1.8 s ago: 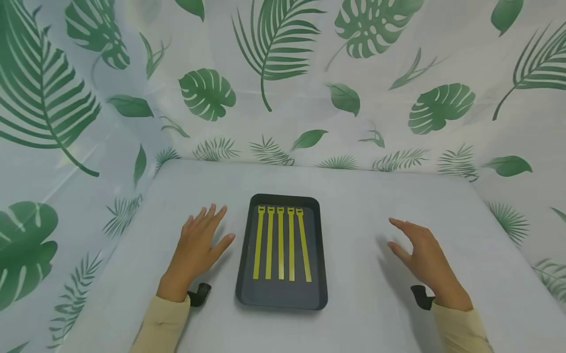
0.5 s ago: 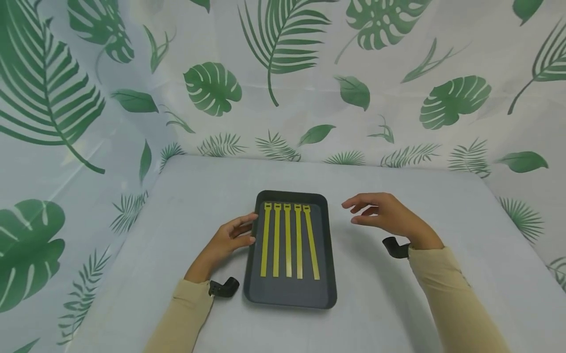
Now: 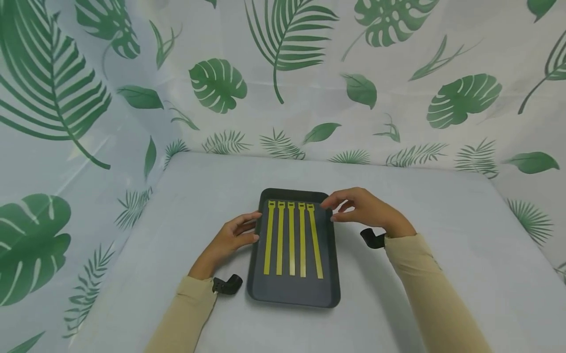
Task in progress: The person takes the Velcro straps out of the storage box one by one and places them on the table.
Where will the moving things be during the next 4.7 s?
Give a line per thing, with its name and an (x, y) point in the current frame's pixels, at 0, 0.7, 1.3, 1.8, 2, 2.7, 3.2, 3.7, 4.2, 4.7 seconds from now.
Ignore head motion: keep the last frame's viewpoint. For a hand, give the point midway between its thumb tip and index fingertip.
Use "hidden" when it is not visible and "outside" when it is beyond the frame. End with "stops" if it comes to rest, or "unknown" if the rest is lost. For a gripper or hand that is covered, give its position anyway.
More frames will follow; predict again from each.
yellow Velcro strap: (269, 237) (269, 237) (269, 237) (269, 237) (269, 237) (268, 238) (268, 231) (269, 217) (278, 207) (302, 205)
right hand: (336, 214) (306, 215) (287, 219) (279, 224) (278, 226) (278, 226) (280, 222) (283, 214) (296, 206) (313, 205)

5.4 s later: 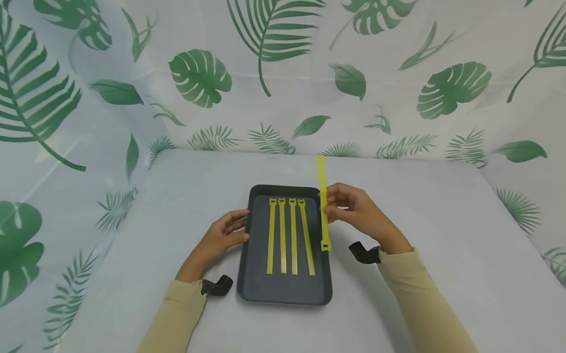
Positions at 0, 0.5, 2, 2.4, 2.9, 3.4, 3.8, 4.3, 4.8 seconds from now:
yellow Velcro strap: (324, 203) (340, 212) (340, 244) stops
right hand: (332, 206) (349, 211) (350, 238) (351, 239) (351, 228) (334, 213) (326, 209) (310, 209) (296, 211)

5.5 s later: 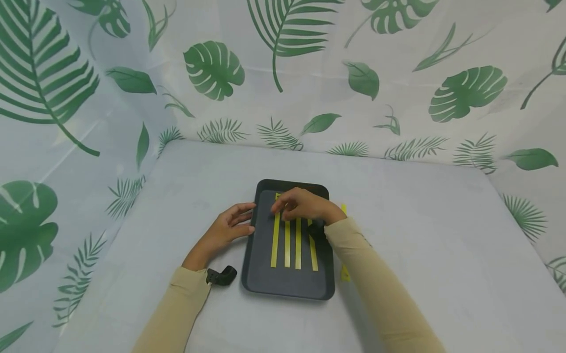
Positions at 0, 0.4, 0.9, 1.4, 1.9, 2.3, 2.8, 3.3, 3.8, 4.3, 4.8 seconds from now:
yellow Velcro strap: (276, 230) (276, 230) (276, 230) (277, 229) (277, 218) (280, 209) (295, 210) (304, 210) (318, 211) (336, 216) (351, 222)
right hand: (287, 215) (284, 219) (284, 221) (286, 221) (287, 216) (291, 207) (303, 210) (313, 209) (328, 205) (346, 210) (362, 216)

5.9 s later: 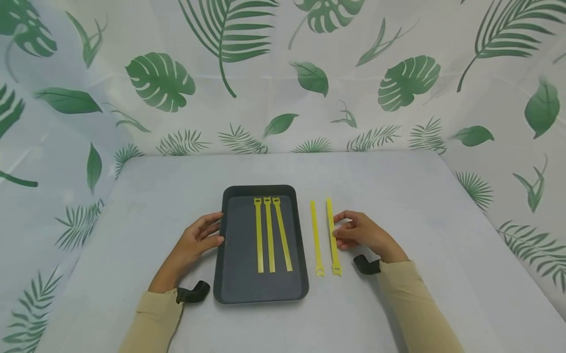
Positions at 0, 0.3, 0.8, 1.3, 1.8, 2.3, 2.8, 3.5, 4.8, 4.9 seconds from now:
right hand: (340, 229) (341, 232) (344, 230) (334, 218) (322, 214) (308, 210) (296, 206) (277, 207) (263, 219) (264, 219)

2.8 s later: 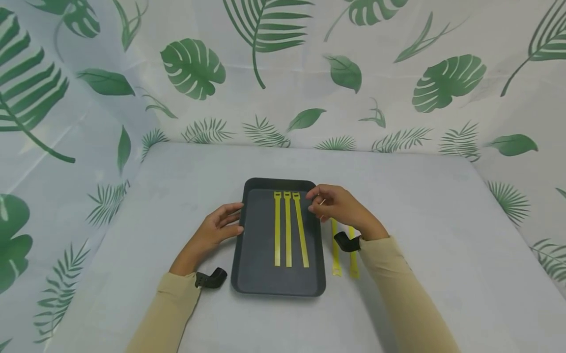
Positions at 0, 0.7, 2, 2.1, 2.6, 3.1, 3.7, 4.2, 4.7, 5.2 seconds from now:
yellow Velcro strap: (278, 229) (278, 229) (278, 229) (278, 229) (274, 228) (271, 222) (271, 205) (270, 201) (270, 196) (284, 196)
right hand: (318, 204) (299, 203) (284, 215) (284, 215) (283, 215) (283, 214) (280, 203) (278, 200) (282, 203) (292, 197)

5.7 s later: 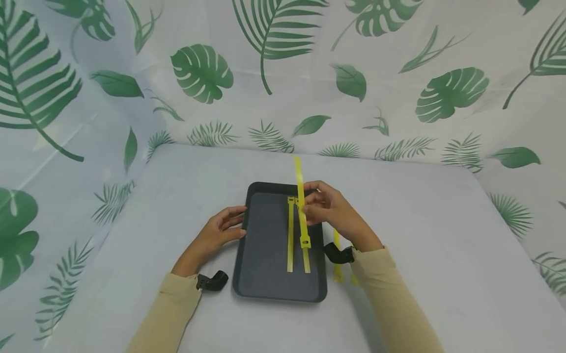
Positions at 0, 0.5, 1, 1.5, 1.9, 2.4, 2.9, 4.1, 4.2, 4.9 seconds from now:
yellow Velcro strap: (302, 203) (315, 207) (328, 214) (343, 223) (355, 230) (367, 240) (372, 248) stops
right hand: (311, 198) (324, 202) (338, 211) (353, 219) (364, 224) (375, 234) (379, 241) (373, 232) (371, 231) (346, 220)

